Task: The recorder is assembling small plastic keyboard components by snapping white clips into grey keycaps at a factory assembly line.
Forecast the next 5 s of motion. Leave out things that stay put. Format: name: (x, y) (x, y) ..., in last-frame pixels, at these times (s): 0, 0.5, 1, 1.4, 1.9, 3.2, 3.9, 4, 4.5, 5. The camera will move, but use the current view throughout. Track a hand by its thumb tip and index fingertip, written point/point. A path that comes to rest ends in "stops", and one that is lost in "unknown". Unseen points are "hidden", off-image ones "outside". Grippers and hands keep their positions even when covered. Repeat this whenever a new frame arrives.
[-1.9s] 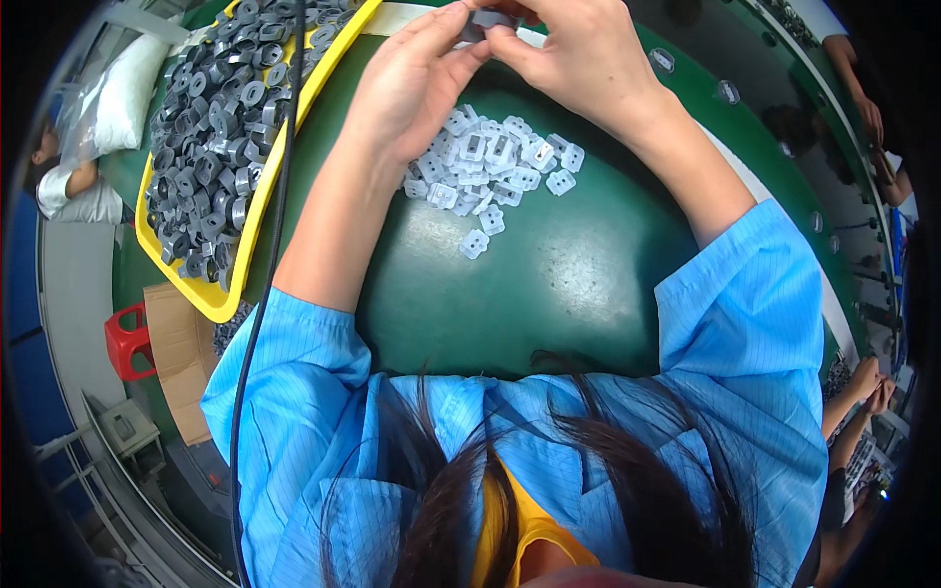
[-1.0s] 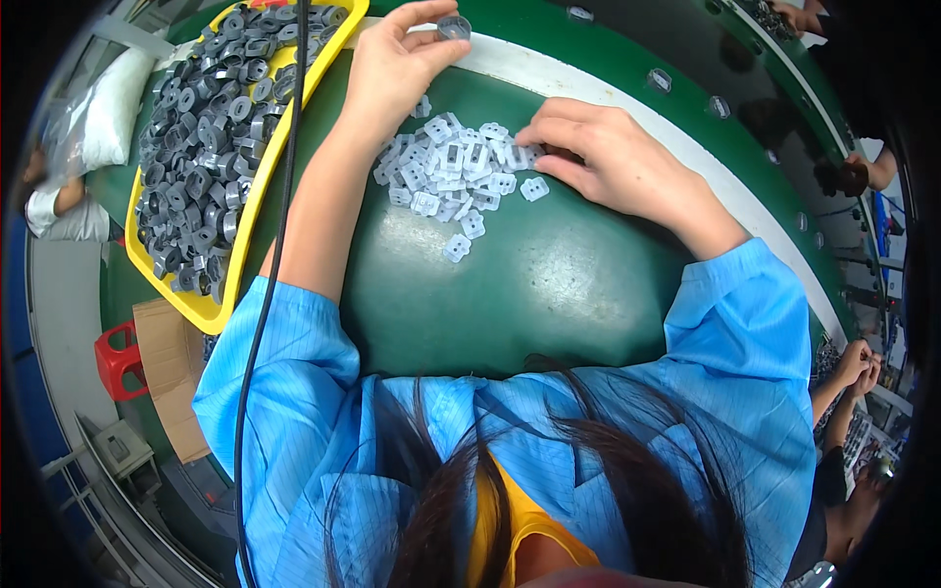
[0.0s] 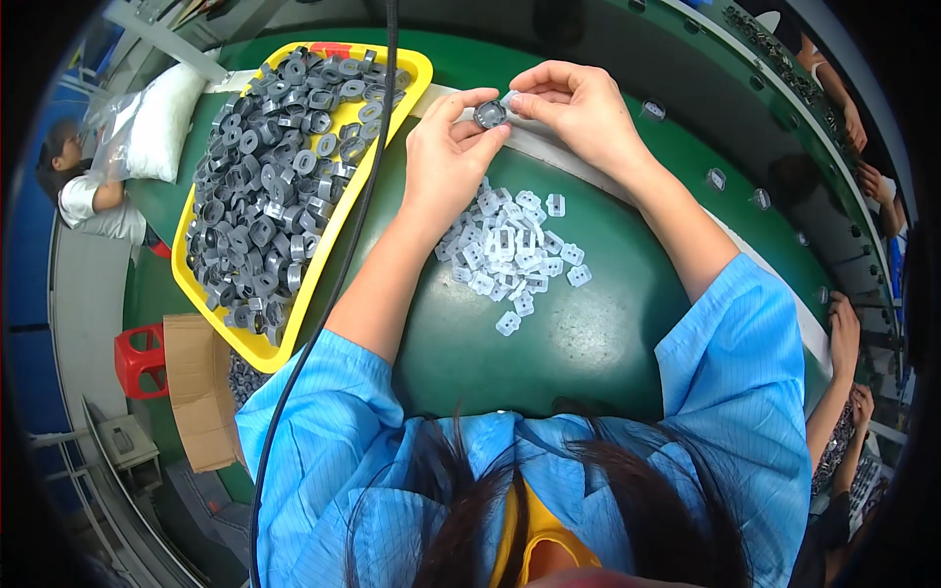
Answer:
grey keycap: (490, 113) (491, 115) (514, 127) (526, 144) (549, 138) hidden hidden hidden hidden hidden
grey keycap: hidden hidden hidden hidden hidden (420, 70) (512, 123) (504, 117) (492, 112) (516, 119)
grey keycap: hidden hidden hidden hidden hidden (396, 86) (442, 113) (448, 117) (479, 137) (505, 144)
white plastic clip: (509, 100) hidden hidden hidden (549, 136) hidden hidden hidden hidden hidden
white plastic clip: (556, 204) (556, 204) (556, 204) (556, 204) (556, 204) (550, 185) (550, 165) (547, 165) (542, 154) (526, 112)
left hand: (507, 130)/(491, 95) (517, 126)/(492, 94) (530, 141)/(520, 106) (544, 159)/(535, 121) (559, 165)/(562, 117) (425, 90)/(408, 64) (507, 127)/(490, 114) (497, 120)/(484, 112) (492, 114)/(484, 95) (516, 117)/(513, 98)
right hand: (511, 102)/(513, 91) (499, 117)/(506, 104) (516, 120)/(513, 125) (531, 144)/(530, 142) (558, 143)/(544, 126) (561, 195)/(551, 171) (565, 160)/(568, 150) (556, 172)/(558, 157) (550, 160)/(539, 142) (536, 107)/(531, 120)

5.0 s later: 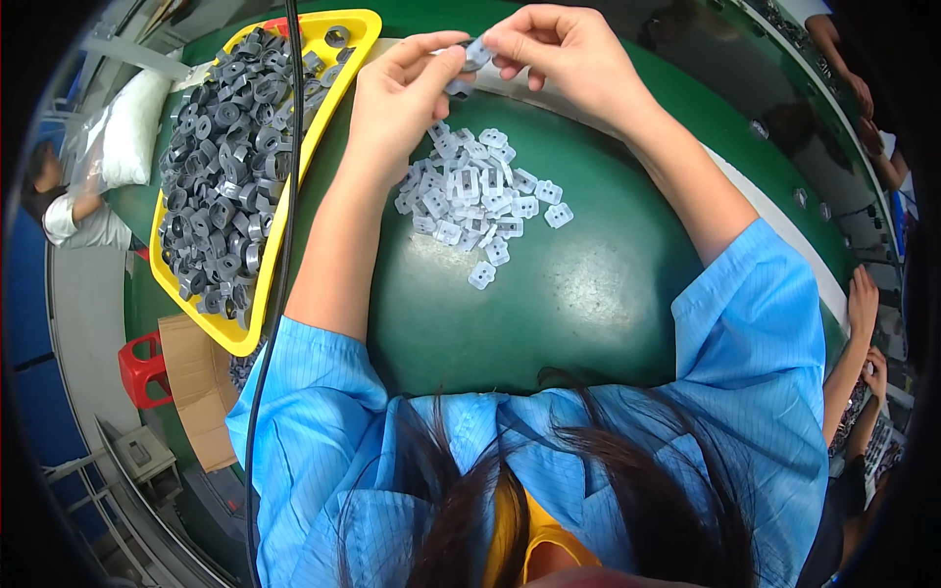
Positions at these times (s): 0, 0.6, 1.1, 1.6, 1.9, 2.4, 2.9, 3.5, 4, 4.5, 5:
grey keycap: (468, 60) (465, 46) (489, 64) (505, 76) (493, 52) (563, 21) hidden hidden hidden hidden hidden
grey keycap: (459, 88) (431, 107) (452, 114) (445, 107) (435, 96) (483, 94) (476, 177) (466, 289) (405, 72) (428, 88) (454, 94)
grey keycap: hidden hidden (566, 104) (566, 104) (566, 104) (566, 104) (479, 38) (514, 298) (456, 43) (472, 55) (497, 72)
white plastic clip: (478, 51) (473, 43) (489, 60) (504, 76) (493, 52) (562, 21) hidden hidden hidden hidden hidden
white plastic clip: hidden hidden hidden hidden hidden hidden hidden (523, 85) (491, 29) (478, 51) (488, 63)
left hand: (465, 56)/(463, 41) (440, 39)/(474, 41) (474, 49)/(484, 55) (502, 99)/(508, 54) (501, 81)/(487, 36) (532, 110)/(541, 50) (487, 65)/(471, 39) (516, 326)/(512, 291) (475, 77)/(464, 37) (482, 81)/(460, 46) (498, 81)/(499, 45)
right hand: (487, 44)/(484, 59) (487, 39)/(496, 39) (490, 62)/(485, 59) (510, 79)/(506, 76) (523, 35)/(496, 37) (554, 21)/(549, 14) (574, 167)/(566, 123) (552, 98)/(539, 81) (504, 35)/(506, 42) (486, 49)/(493, 56) (489, 64)/(487, 70)

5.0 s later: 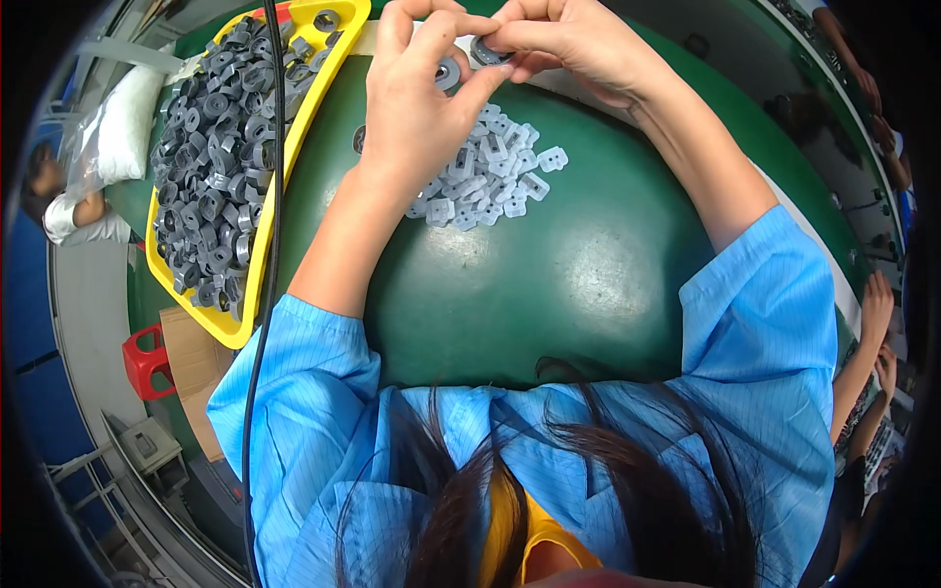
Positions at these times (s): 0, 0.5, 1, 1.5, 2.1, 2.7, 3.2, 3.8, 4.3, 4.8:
grey keycap: (445, 73) (434, 79) (431, 76) (426, 81) (427, 41) (465, 51) (473, 49) (515, 46) (593, 43) (674, 53)
grey keycap: (490, 50) (491, 54) (465, 45) (486, 59) hidden hidden hidden hidden hidden hidden
grey keycap: (360, 140) (360, 140) (360, 140) (360, 140) (360, 140) (360, 140) (360, 140) (360, 140) (364, 142) (451, 47)
white plastic clip: (480, 41) (491, 53) (488, 56) (485, 60) hidden hidden hidden hidden hidden hidden
white plastic clip: (522, 65) (522, 65) (522, 65) (522, 65) (522, 65) (488, 50) hidden hidden hidden hidden
left hand: (492, 60)/(491, 22) (494, 71)/(485, 28) (486, 61)/(467, 24) (497, 80)/(492, 35) (426, 44)/(433, 23) (484, 72)/(459, 37) (491, 67)/(475, 28) (506, 74)/(513, 18) (353, 148)/(377, 111) (465, 65)/(454, 26)
right hand: (482, 42)/(481, 49) (499, 48)/(495, 42) (477, 41)/(491, 37) (502, 60)/(491, 44) outside (494, 55)/(506, 56) (480, 46)/(487, 47) (508, 49)/(489, 27) (547, 36)/(556, 21) (540, 155)/(559, 141)

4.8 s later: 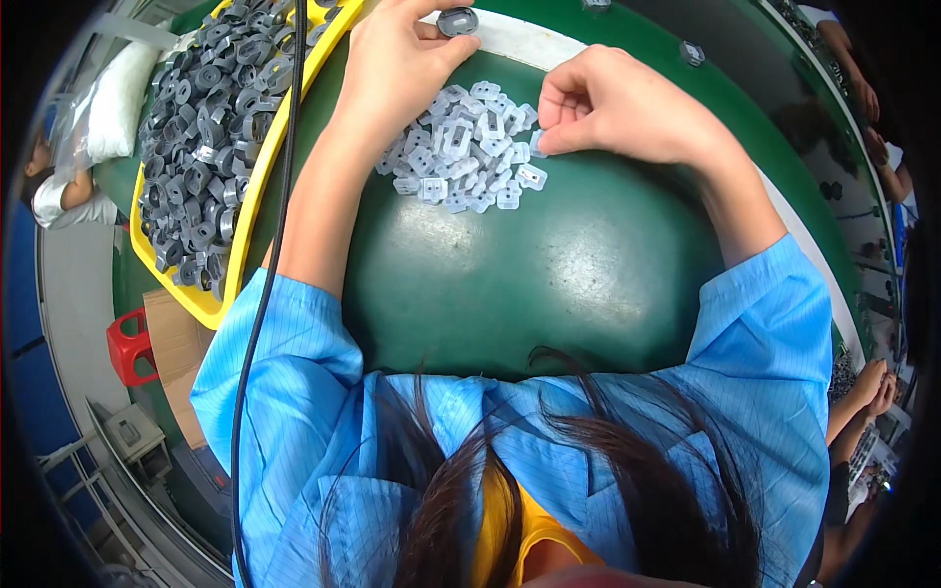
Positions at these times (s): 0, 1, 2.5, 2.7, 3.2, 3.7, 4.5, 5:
grey keycap: (457, 22) (460, 11) (472, 26) (491, 35) (508, 31) outside (627, 20) (627, 20)
grey keycap: hidden hidden hidden hidden hidden hidden (319, 25) (426, 16)
white plastic clip: (540, 143) (459, 8) hidden (490, 29) hidden hidden hidden hidden
left hand: (470, 42)/(461, 4) (475, 23)/outside (488, 33)/(465, 4) (501, 50)/(491, 10) (528, 56)/outside (352, 5)/(329, 2) (341, 18)/(319, 10) (443, 20)/outside
right hand: (541, 135)/(561, 123) (468, 8)/(472, 13) (479, 15)/(477, 15) (491, 28)/(489, 31) (499, 17)/(477, 1) outside (482, 49)/(461, 38) (468, 60)/(488, 49)

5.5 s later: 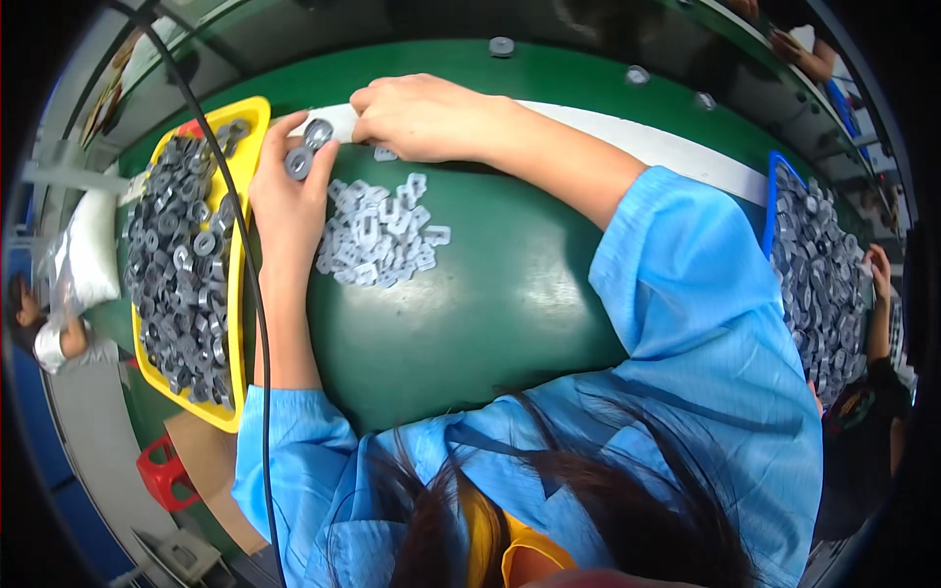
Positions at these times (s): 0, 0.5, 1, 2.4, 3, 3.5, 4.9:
grey keycap: (318, 134) (329, 122) hidden (337, 127) (329, 135) (391, 79) (471, 74)
grey keycap: (298, 162) (317, 154) (305, 152) (325, 163) (335, 144) (345, 135) (401, 49)
white plastic clip: (347, 134) (333, 121) hidden hidden (358, 118) (402, 73) hidden
white plastic clip: (385, 151) (385, 151) (385, 151) (385, 151) (385, 151) (385, 151) (430, 15)
left hand: (330, 145)/(304, 121) (352, 133)/(319, 117) (332, 140)/(313, 119) (359, 151)/(330, 122) (368, 138)/(339, 109) (365, 145)/(341, 114) (417, 66)/(378, 36)
right hand: (384, 138)/(367, 131) (340, 129)/(350, 115) (327, 136)/(333, 132) (358, 138)/(350, 125) (360, 119)/(351, 107) (399, 74)/(398, 68) (436, 12)/(428, 10)

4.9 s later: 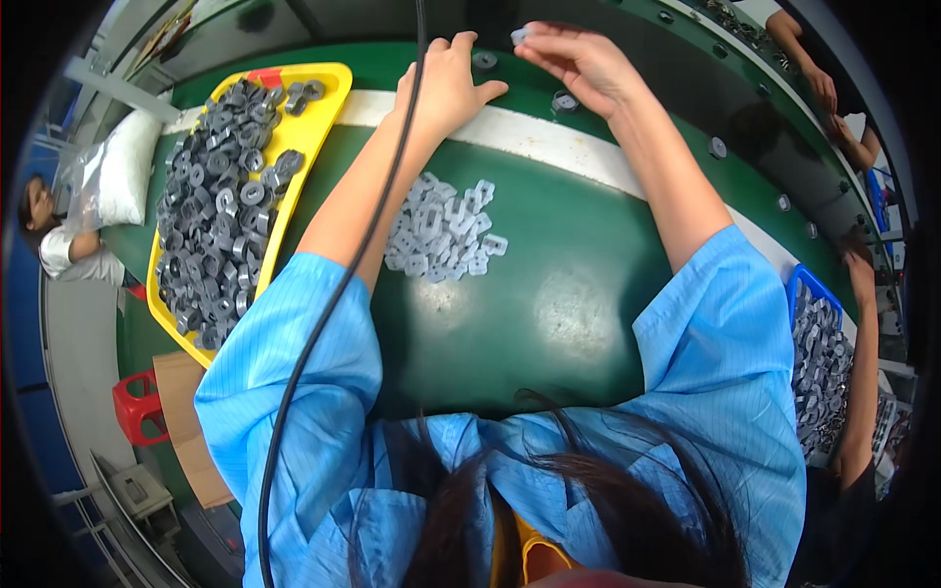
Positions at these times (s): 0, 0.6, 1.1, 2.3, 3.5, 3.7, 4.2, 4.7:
grey keycap: (484, 60) (415, 100) (420, 109) (433, 104) (438, 129) (430, 119) hidden hidden
white plastic clip: (520, 35) (428, 89) (421, 106) (428, 106) hidden hidden hidden hidden
left hand: (496, 81)/(465, 41) (427, 119)/(420, 80) (432, 127)/(421, 91) (435, 135)/(425, 99) (441, 151)/(445, 102) (441, 138)/(437, 89) (458, 163)/(437, 110) (359, 180)/(385, 126)
right hand: (528, 34)/(519, 29) (441, 84)/(440, 84) (432, 101)/(430, 104) (436, 102)/(432, 103) (437, 134)/(435, 129) (432, 111)/(421, 104) (442, 140)/(432, 129) (501, 66)/(505, 51)

